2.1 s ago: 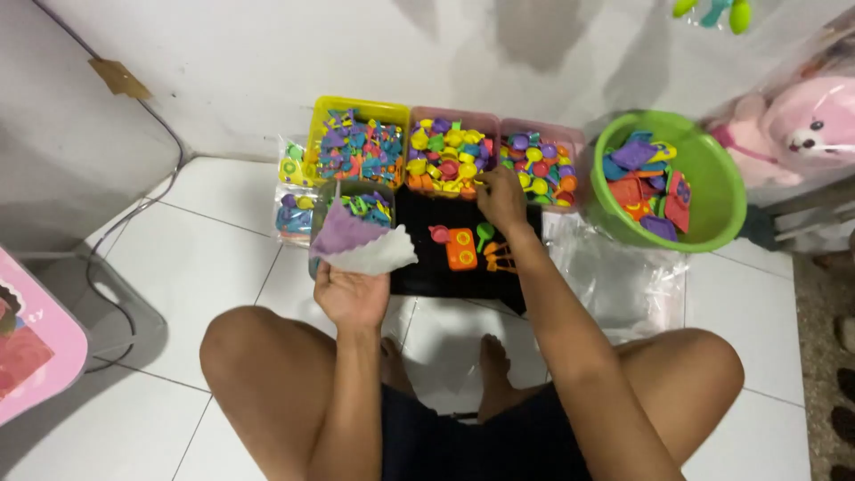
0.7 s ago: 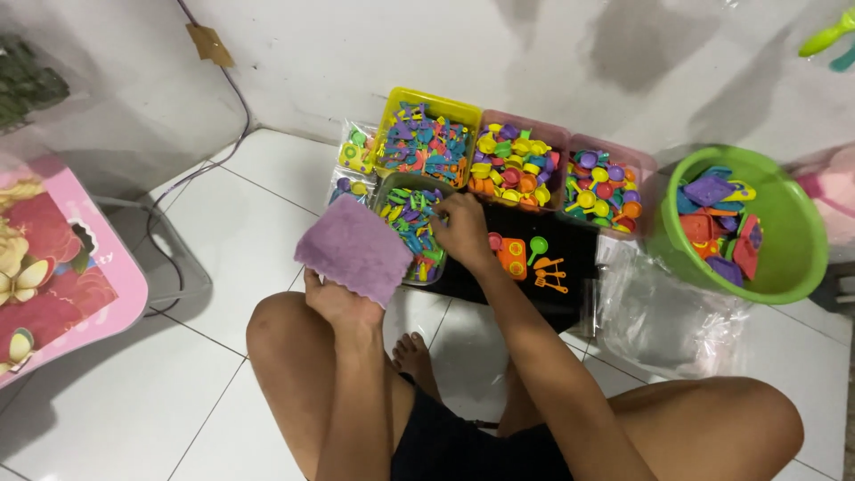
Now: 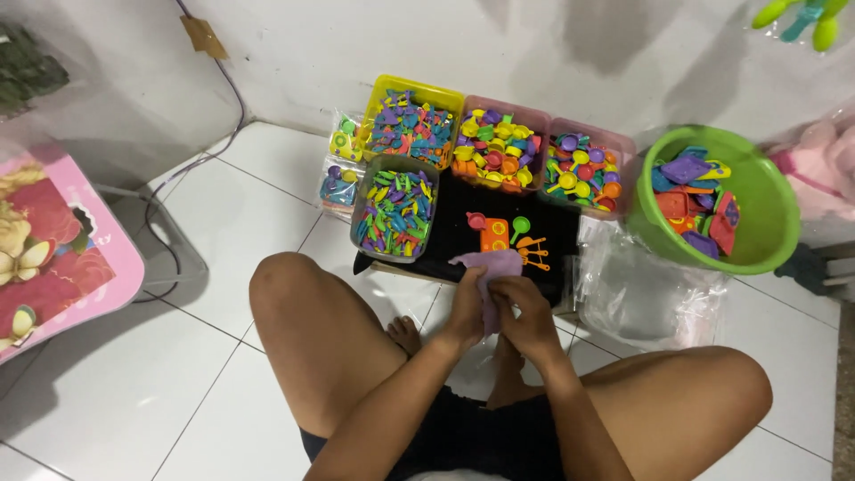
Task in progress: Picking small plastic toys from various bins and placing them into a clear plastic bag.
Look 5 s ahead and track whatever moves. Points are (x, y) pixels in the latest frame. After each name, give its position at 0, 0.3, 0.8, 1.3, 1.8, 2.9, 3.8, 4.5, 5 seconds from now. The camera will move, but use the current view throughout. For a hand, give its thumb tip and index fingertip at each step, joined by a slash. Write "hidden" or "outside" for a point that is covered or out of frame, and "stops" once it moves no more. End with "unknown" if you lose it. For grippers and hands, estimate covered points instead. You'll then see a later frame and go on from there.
purple and white cloth: (493, 274) (498, 287) (500, 279) (498, 278) (499, 279) (503, 277) (493, 273) (460, 279) (476, 289)
left hand: (481, 262)/(493, 271) (476, 262)/(489, 271) (486, 264)/(502, 272) (489, 272)/(507, 284) (492, 276)/(507, 284) (491, 282)/(505, 291) (488, 258)/(496, 267) (467, 256)/(482, 253) (464, 262)/(477, 266)
right hand: (497, 293)/(488, 287) (512, 296)/(503, 296) (508, 296)/(503, 301) (515, 290)/(507, 287) (520, 285)/(512, 284) (506, 291)/(508, 292) (524, 251)/(525, 248) (409, 190)/(401, 187) (411, 187)/(407, 180)

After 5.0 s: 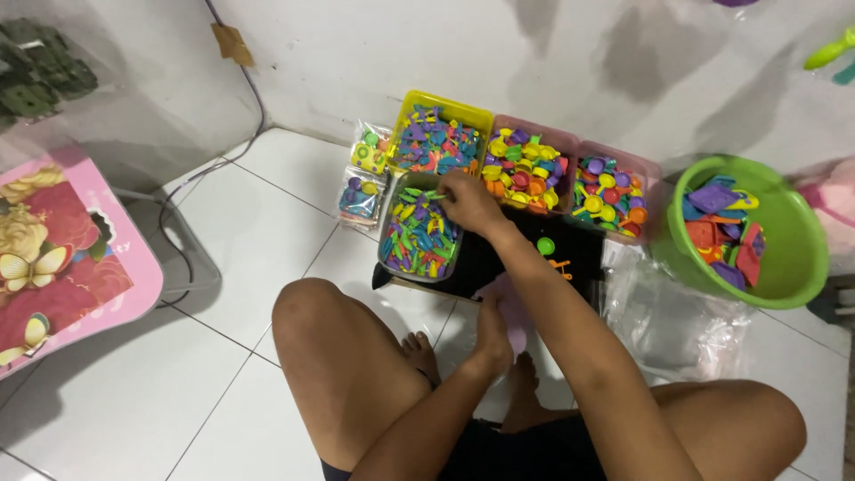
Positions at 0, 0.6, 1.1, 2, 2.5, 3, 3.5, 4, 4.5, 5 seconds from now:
purple and white cloth: (509, 310) (524, 305) (526, 340) (512, 309) (519, 312) (528, 317) (535, 320) (524, 311) stops
green toy knife: (436, 196) (526, 300) (536, 344) (541, 320) (547, 319) stops
left hand: (499, 282)/(509, 285) (503, 277)/(520, 282) (506, 319)/(525, 323) (497, 306)/(511, 316) (504, 308)/(516, 326) (517, 307)/(515, 335) (529, 303)/(524, 336) (507, 300)/(513, 329) (512, 308)/(522, 331) (510, 306)/(530, 317)
right hand: (445, 202)/(442, 194) (536, 301)/(529, 302) (540, 349)/(536, 350) (542, 327)/(538, 327) (544, 326)/(544, 319) (551, 326)/(546, 321) (548, 324)/(547, 316) (548, 323)/(539, 312) (540, 326)/(541, 324) (549, 325)/(547, 322)

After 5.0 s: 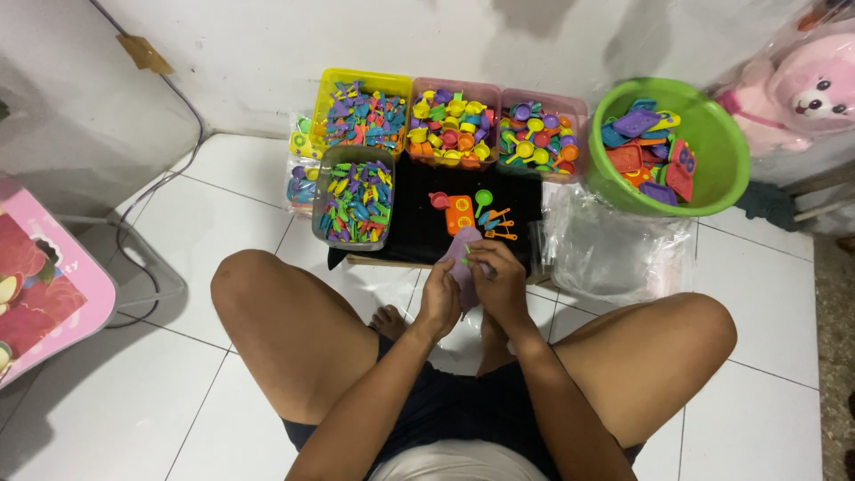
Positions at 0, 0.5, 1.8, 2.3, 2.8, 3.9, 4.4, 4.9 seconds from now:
purple and white cloth: (461, 263) (462, 261) (464, 264) (465, 268) (456, 269) (459, 269) (462, 261) (430, 234)
green toy knife: (468, 255) (473, 253) (476, 254) hidden hidden hidden (490, 233) (487, 215)
left hand: (445, 258)/(469, 265) (448, 253)/(469, 258) (441, 261)/(461, 270) (445, 260)/(456, 285) (438, 266)/(455, 272) (435, 261)/(447, 273) (439, 240)/(454, 257) (418, 248)/(425, 239)
right hand: (469, 264)/(465, 261) (470, 263)/(470, 259) (477, 260)/(471, 262) (480, 260)/(475, 262) (465, 270)/(461, 273) (470, 267)/(464, 270) (497, 235)/(490, 234) (526, 208)/(522, 201)

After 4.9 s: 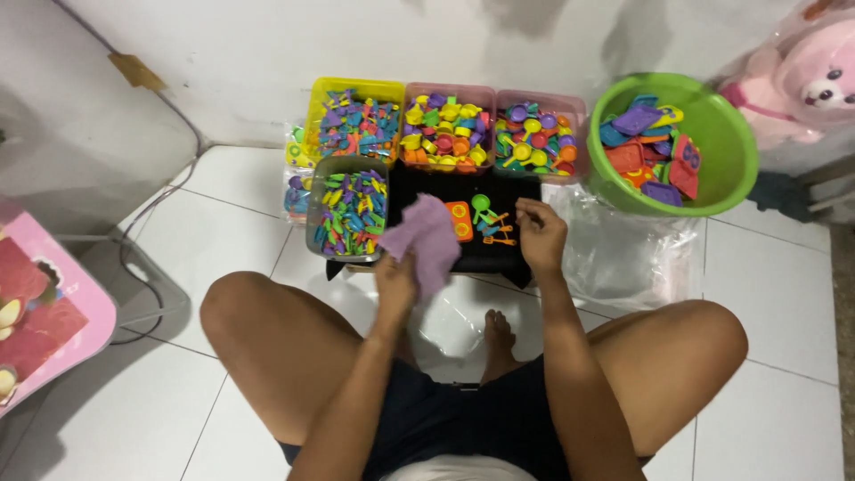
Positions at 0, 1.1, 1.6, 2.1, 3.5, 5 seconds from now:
purple and white cloth: (425, 242) (344, 225) stops
orange toy stove: (460, 220) (460, 220) (460, 220) (460, 220) (460, 220) (501, 169)
clear plastic bag: (448, 330) (448, 330) (448, 330) hidden (446, 253) (470, 138)
left hand: (411, 257)/(418, 248) (428, 247)/(415, 216) (424, 252)/(423, 226) (455, 260)/(454, 240) (415, 246)/(420, 229) (445, 155)/(444, 149)
right hand: (521, 212)/(517, 205) (556, 224)/(569, 216) (460, 312)/(466, 299) (450, 279)/(461, 306) (477, 305)/(483, 274) (498, 169)/(502, 173)

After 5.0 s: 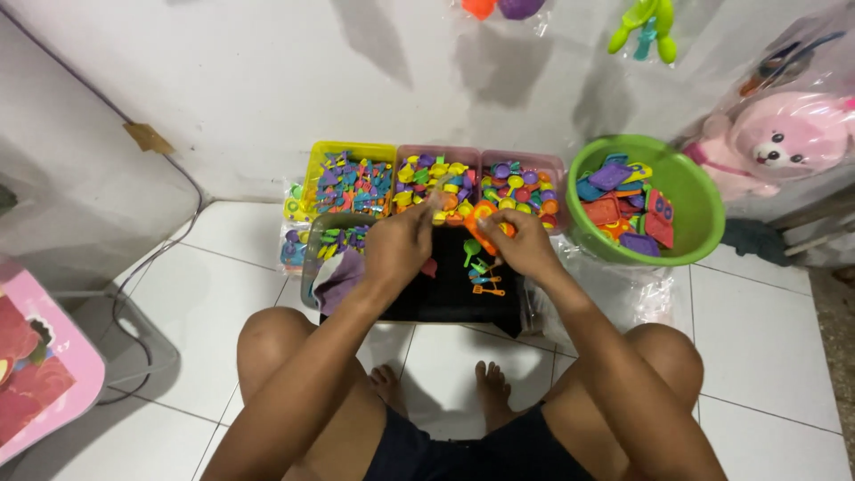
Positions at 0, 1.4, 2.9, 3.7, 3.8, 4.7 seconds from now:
orange toy stove: (486, 224) (528, 134) (521, 182) (499, 214) (496, 218) (478, 217)
clear plastic bag: (448, 211) (492, 178) (502, 208) (494, 237) (488, 242) (479, 220)
left hand: (431, 216)/(431, 209) (479, 186)/(473, 169) (496, 175)/(499, 178) (507, 232)/(501, 200) (501, 229)/(496, 209) (474, 210)/(472, 198)
right hand: (483, 226)/(486, 229) (538, 140)/(559, 95) (522, 183)/(530, 140) (510, 187)/(508, 181) (508, 188)/(504, 181) (502, 195)/(499, 192)

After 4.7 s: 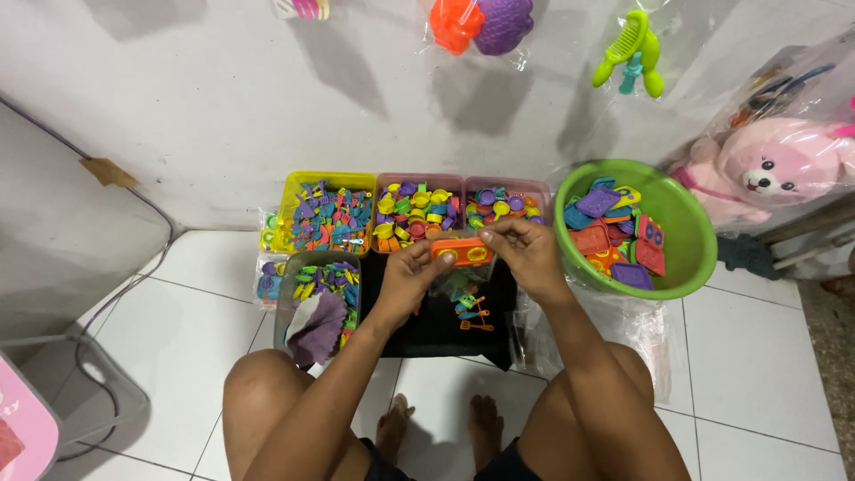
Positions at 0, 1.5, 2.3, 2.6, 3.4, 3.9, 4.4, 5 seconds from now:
orange toy stove: (462, 253) (450, 253) (454, 281) (410, 275) (392, 281) (398, 288) (414, 305) (431, 323)
green toy knife: (466, 302) (466, 302) (466, 302) (466, 302) (465, 303) (469, 284) (445, 275) (461, 290)
clear plastic bag: (462, 267) (454, 255) (460, 255) (428, 248) (401, 250) (412, 251) (445, 242) (439, 274)
left hand: (456, 254)/(454, 240) (458, 260)/(450, 228) (442, 249)/(443, 237) (409, 245)/(408, 236) (390, 239)/(389, 230) (396, 241)/(398, 233) (432, 264)/(433, 252) (427, 256)/(426, 232)
right hand: (485, 236)/(483, 232) (471, 244)/(470, 239) (487, 226)/(478, 233) (470, 272)/(468, 271) (479, 311)/(483, 303) (478, 287)/(473, 285) (432, 286)/(439, 271) (467, 280)/(464, 274)

